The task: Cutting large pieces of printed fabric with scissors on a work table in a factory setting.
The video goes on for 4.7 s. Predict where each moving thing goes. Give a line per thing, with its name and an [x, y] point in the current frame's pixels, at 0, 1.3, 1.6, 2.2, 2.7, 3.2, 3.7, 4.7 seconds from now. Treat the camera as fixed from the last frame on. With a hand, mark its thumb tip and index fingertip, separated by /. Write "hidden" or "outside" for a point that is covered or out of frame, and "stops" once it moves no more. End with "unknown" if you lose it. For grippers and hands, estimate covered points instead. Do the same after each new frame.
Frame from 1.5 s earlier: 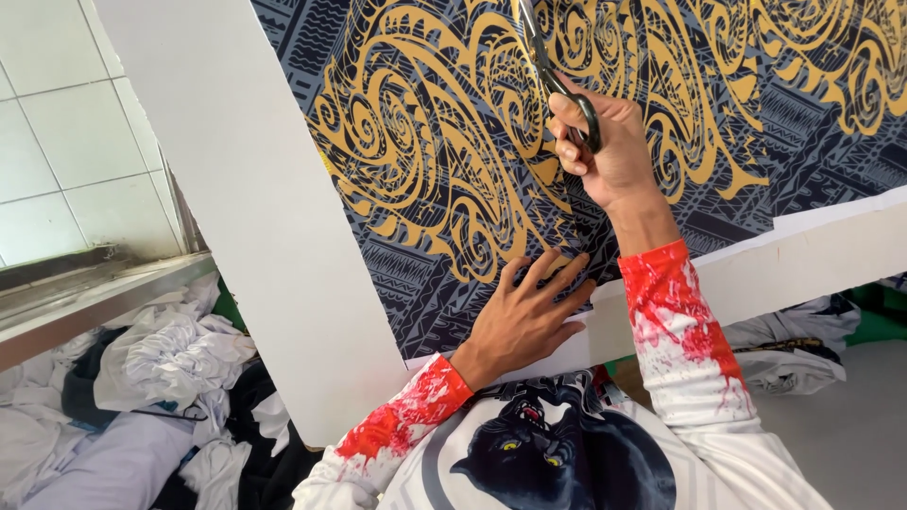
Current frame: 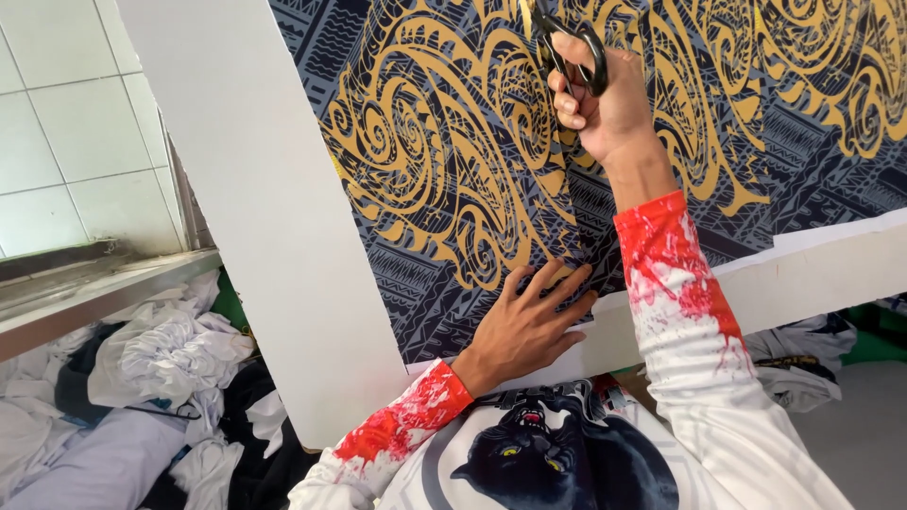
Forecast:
black-handled scissors: [556, 35] [550, 7] outside outside outside outside outside [627, 488]
navy and gold printed fabric panel: [432, 170] [432, 170] [432, 170] [432, 170] [432, 170] [432, 170] [432, 170] [122, 280]
left hand: [582, 335]/[592, 297] [581, 334]/[589, 296] [581, 334]/[589, 297] [581, 334]/[587, 297] [580, 336]/[588, 297] [578, 338]/[587, 297] [580, 344]/[591, 296] [58, 299]/[77, 278]
right hand: [553, 47]/[559, 64] outside outside outside outside outside outside [592, 478]/[609, 475]

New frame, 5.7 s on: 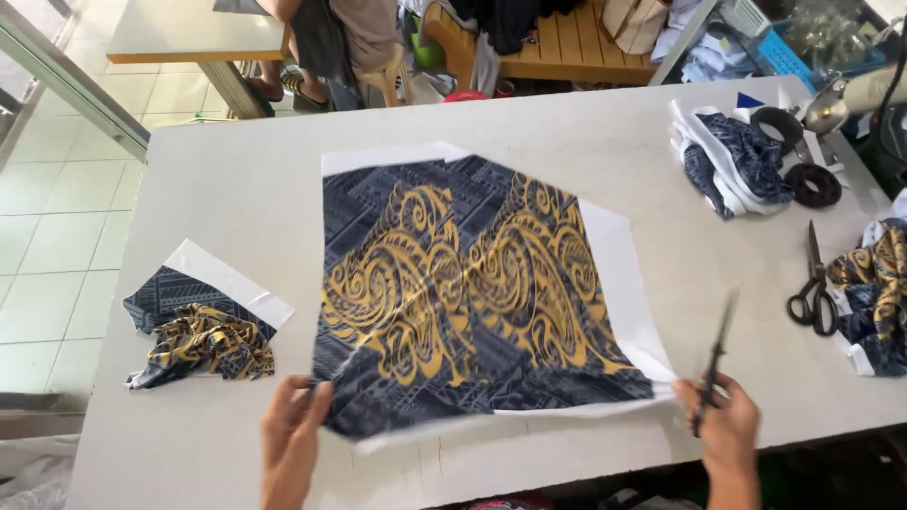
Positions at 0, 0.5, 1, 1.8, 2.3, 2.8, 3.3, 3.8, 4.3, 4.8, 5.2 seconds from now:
black-handled scissors: [713, 366] [732, 148] [727, 230] [721, 331] [719, 352] [601, 442] outside [542, 465] [540, 454] [542, 468] [541, 462]
navy and gold printed fabric panel: [394, 290] [371, 264] [365, 248] [414, 278] [415, 300] stops
navy and gold fabric with wide white border: [546, 283] [529, 263] [589, 242] [555, 256] [568, 309] stops
left hand: [325, 388]/[323, 390] [269, 134]/[267, 138] [193, 293]/[181, 318] [380, 389]/[358, 379] [382, 418]/[355, 398] [413, 388]/[394, 365] [449, 401]/[450, 369] [483, 394]/[479, 362] [491, 401]/[479, 360] stops
right hand: [679, 385]/[705, 378] [700, 163]/[722, 161] unknown

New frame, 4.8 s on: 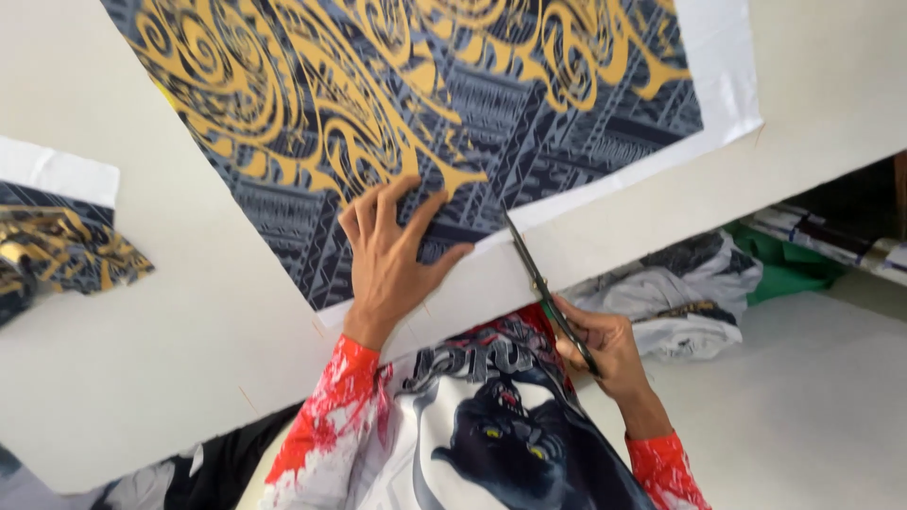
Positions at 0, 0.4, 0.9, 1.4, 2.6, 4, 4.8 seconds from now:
black-handled scissors: [544, 292] [543, 287] [538, 277] [536, 276] [519, 240] [490, 180] [497, 186]
left hand: [472, 246]/[444, 194] [471, 248]/[444, 196] [473, 251]/[447, 195] [472, 252]/[447, 196] [475, 254]/[448, 196] [469, 252]/[443, 195] [480, 253]/[479, 220]
right hand: [553, 346]/[554, 301] [554, 339]/[552, 295] [550, 328]/[548, 286] [547, 330]/[546, 288] [529, 295]/[531, 254] [499, 234]/[500, 192] [512, 234]/[508, 202]

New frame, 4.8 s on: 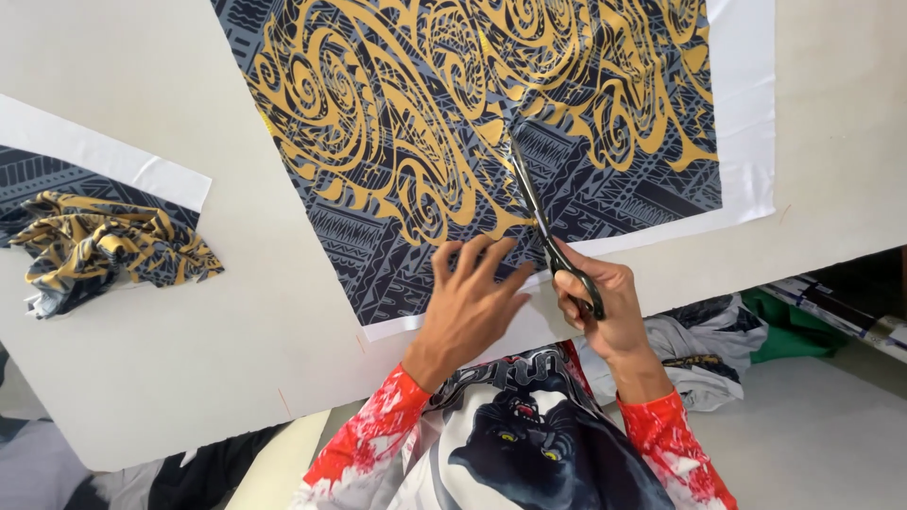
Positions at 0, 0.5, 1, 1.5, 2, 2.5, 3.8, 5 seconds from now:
black-handled scissors: [543, 231] [538, 207] [531, 200] [526, 183] [523, 166] [516, 157] [497, 111] [484, 66]
left hand: [520, 289]/[525, 260] [550, 317]/[545, 278] [550, 309]/[543, 278] [550, 305]/[542, 278] [549, 305]/[547, 275] [548, 306]/[545, 275] [543, 308]/[546, 273] [541, 309]/[544, 276]
right hand: [554, 276]/[550, 246] [543, 248]/[541, 218] [531, 246]/[536, 209] [529, 227]/[531, 195] [528, 203]/[527, 175] [517, 203]/[521, 171] [498, 151]/[503, 120] [485, 94]/[487, 76]

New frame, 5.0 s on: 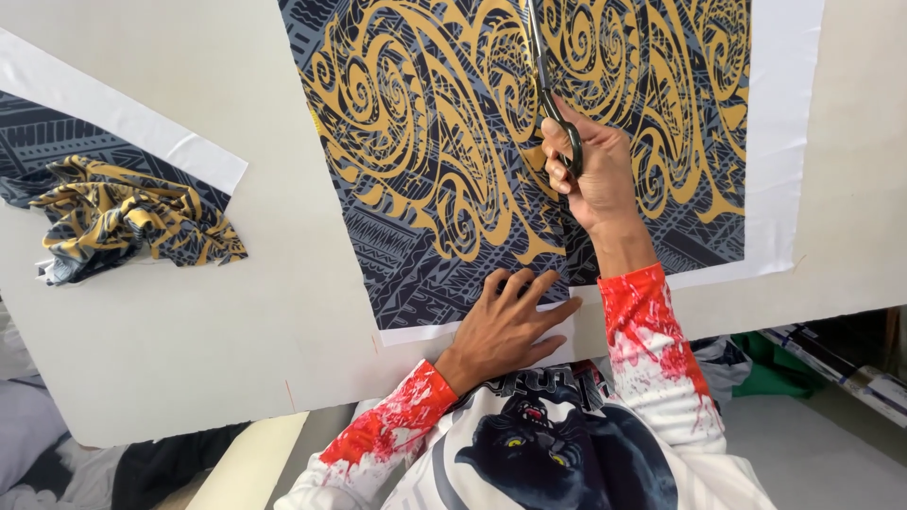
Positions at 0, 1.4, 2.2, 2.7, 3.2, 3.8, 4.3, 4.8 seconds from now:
black-handled scissors: [547, 92] [548, 31] outside outside outside outside outside outside
right hand: [545, 121]/[545, 101] [546, 51]/[548, 63] outside/[549, 17] outside outside outside outside outside

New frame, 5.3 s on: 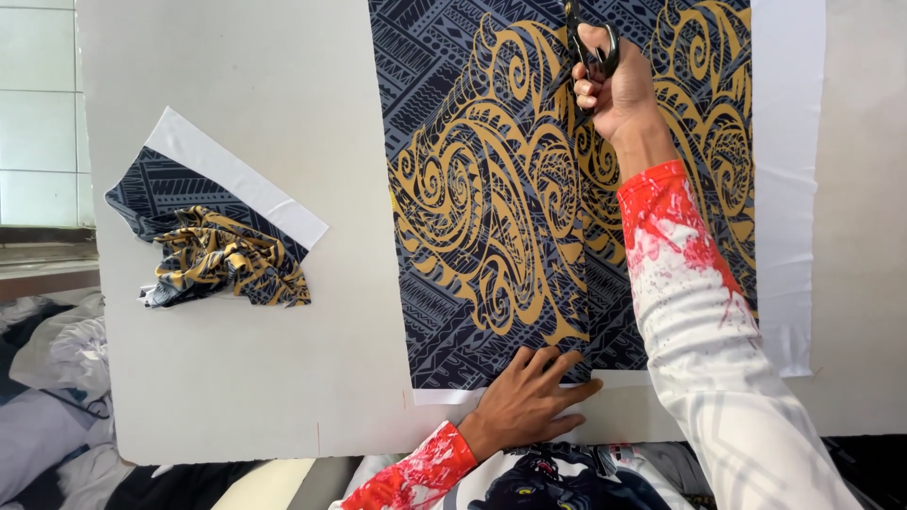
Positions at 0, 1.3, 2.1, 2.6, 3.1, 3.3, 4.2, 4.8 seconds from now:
black-handled scissors: [585, 45] [594, 40] [588, 25] [588, 26] [589, 27] [592, 27] [657, 137] [633, 178]
navy and gold printed fabric panel: [486, 198] [486, 198] [486, 198] [486, 198] [486, 198] [468, 194] [409, 222] [398, 226]
left hand: [583, 420]/[597, 384] [582, 421]/[597, 382] [581, 421]/[597, 383] [583, 422]/[596, 380] [585, 423]/[596, 381] [571, 398]/[582, 353] [416, 382]/[406, 363] [359, 306]/[347, 303]
right hand: [580, 36]/[575, 37] [594, 43]/[586, 39] [579, 27]/[586, 33] [581, 35]/[581, 34] [574, 40]/[578, 34] [580, 45]/[580, 40] [685, 146]/[662, 135] [621, 227]/[633, 189]

